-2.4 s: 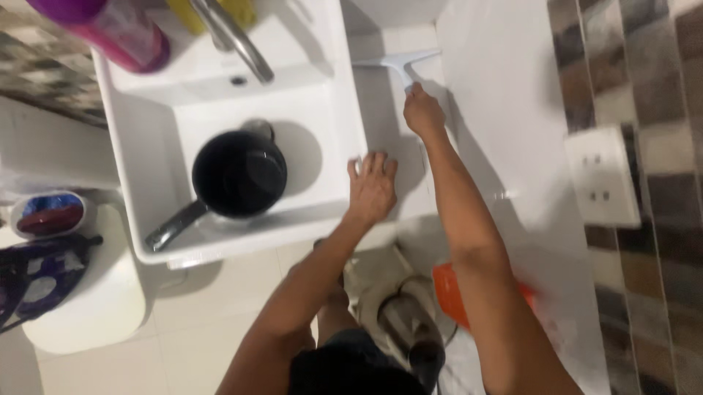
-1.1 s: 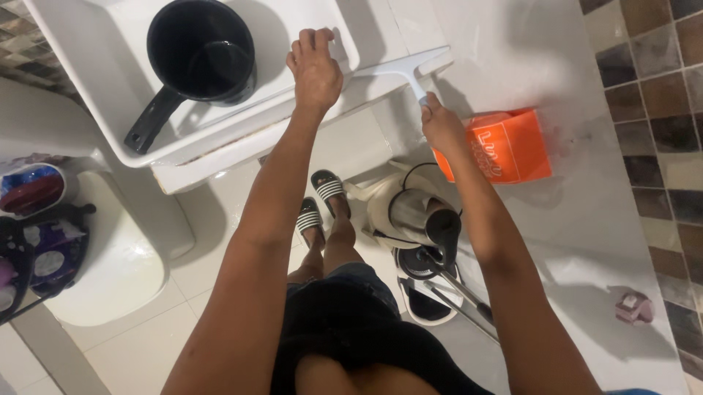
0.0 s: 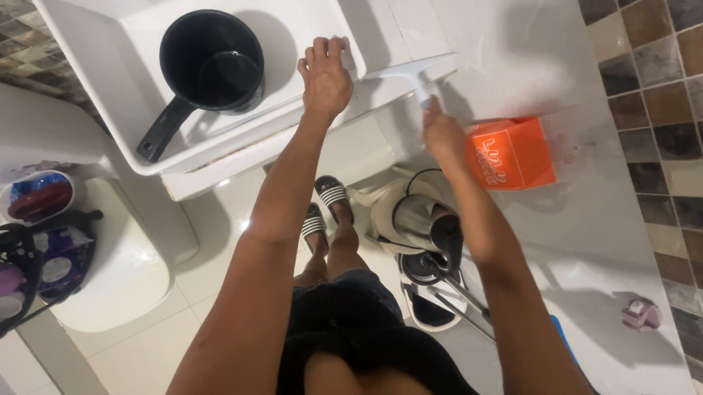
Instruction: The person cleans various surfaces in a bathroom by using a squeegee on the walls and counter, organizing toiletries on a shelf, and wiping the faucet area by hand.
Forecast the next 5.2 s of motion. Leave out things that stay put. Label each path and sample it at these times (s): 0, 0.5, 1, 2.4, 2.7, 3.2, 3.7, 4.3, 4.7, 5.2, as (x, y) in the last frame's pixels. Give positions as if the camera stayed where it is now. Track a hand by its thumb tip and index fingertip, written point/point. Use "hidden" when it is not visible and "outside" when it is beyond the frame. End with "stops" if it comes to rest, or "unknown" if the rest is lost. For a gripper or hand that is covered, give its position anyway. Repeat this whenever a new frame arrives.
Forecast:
pale blue squeegee: (415, 75) (420, 104) (425, 97) outside outside outside outside outside outside (393, 29)
right hand: (430, 112)/(436, 95) (440, 138)/(445, 122) (444, 136)/(449, 120) outside outside outside outside (406, 13)/(401, 1) outside (411, 72)/(412, 51)

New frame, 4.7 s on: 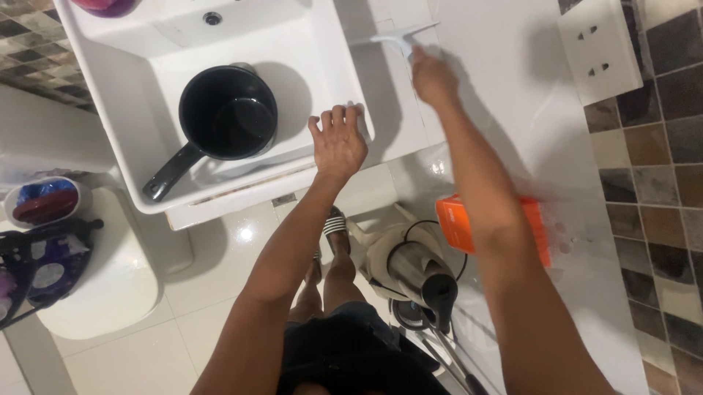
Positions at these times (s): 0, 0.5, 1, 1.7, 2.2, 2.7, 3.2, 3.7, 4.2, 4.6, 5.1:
pale blue squeegee: (400, 42) (405, 95) (421, 144) (420, 164) (415, 183) (417, 103) outside outside (478, 86) (487, 142) (476, 170)
right hand: (418, 57)/(418, 61) (418, 136)/(422, 116) (432, 185)/(437, 166) (433, 207)/(437, 187) (433, 220)/(435, 202) (439, 140)/(454, 141) outside/(414, 6) (424, 22)/(429, 19) (451, 149)/(458, 147) (454, 197)/(461, 196) (441, 214)/(446, 214)

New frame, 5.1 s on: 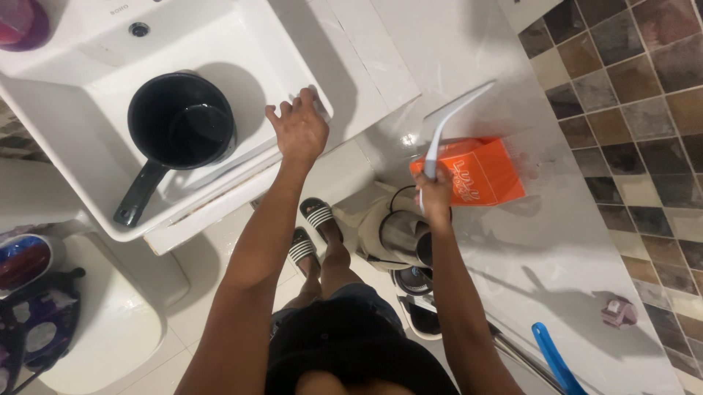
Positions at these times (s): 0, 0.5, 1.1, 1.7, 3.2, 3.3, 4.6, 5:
pale blue squeegee: (440, 124) (376, 78) (378, 117) (376, 160) (292, 189) (291, 192) (218, 216) (199, 232)
left hand: (310, 117)/(312, 97) (312, 111)/(311, 97) (311, 113)/(312, 98) (309, 112)/(311, 98) (305, 249)/(306, 240) (310, 241)/(313, 238) (236, 246)/(243, 251) (202, 265)/(214, 271)
right hand: (418, 174)/(423, 173) (383, 118)/(386, 105) (389, 157)/(391, 134) (391, 194)/(391, 178) (319, 223)/(314, 199) (316, 224)/(312, 201) (257, 154)/(269, 86) (257, 156)/(271, 89)

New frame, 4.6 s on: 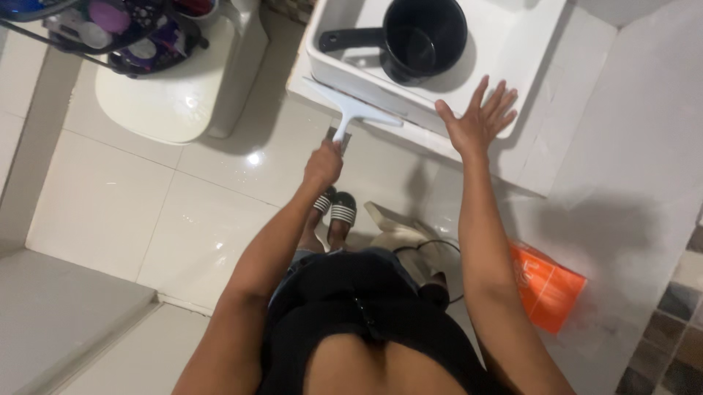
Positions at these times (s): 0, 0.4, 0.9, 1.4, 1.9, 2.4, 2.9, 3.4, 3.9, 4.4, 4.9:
pale blue squeegee: (349, 111) (326, 106) (295, 64) (287, 42) outside outside outside outside outside outside outside
left hand: (336, 141)/(331, 150) (304, 126)/(298, 139) (262, 47)/(253, 46) (265, 21)/(251, 10) outside outside outside outside/(256, 10) (276, 7)/(259, 21) (254, 13)/(264, 41) (231, 37)/(252, 64)
right hand: (433, 103)/(489, 77) (433, 105)/(487, 80) (484, 89)/(522, 90) (487, 90)/(530, 98) (477, 97)/(522, 99) (476, 94)/(523, 96) (480, 84)/(524, 90) (475, 81)/(515, 84) (474, 79)/(513, 81) (476, 79)/(511, 82) (487, 85)/(523, 82)

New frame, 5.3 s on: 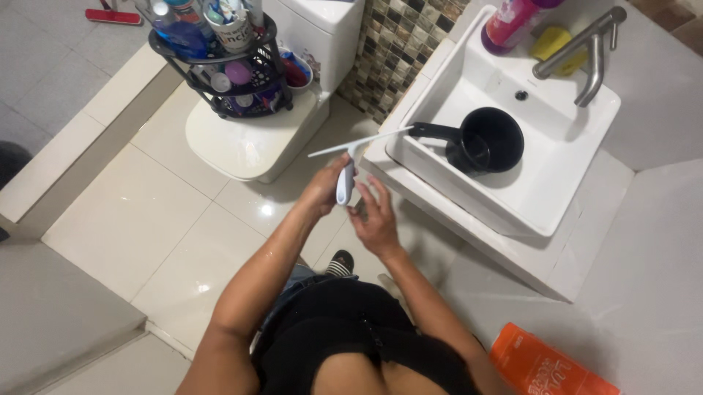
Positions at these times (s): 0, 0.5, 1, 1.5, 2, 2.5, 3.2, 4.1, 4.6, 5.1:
pale blue squeegee: (350, 151) (211, 139) outside outside hidden hidden hidden hidden hidden hidden
left hand: (347, 154)/(357, 166) (225, 160)/(249, 172) (2, 204)/(45, 212) outside outside unknown
right hand: (352, 207)/(362, 182) (237, 203)/(221, 177) (70, 251)/(28, 219) outside outside outside unknown

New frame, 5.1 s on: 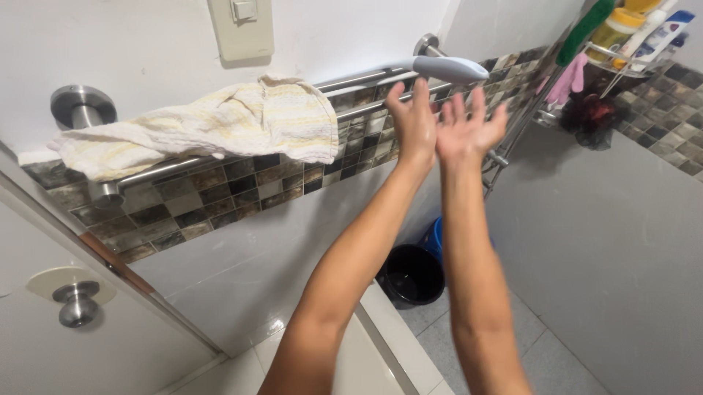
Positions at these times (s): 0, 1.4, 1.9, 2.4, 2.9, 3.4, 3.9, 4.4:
left hand: (420, 84)/(403, 86) outside outside outside outside outside outside outside
right hand: (507, 105)/(478, 85) outside outside outside outside outside outside outside

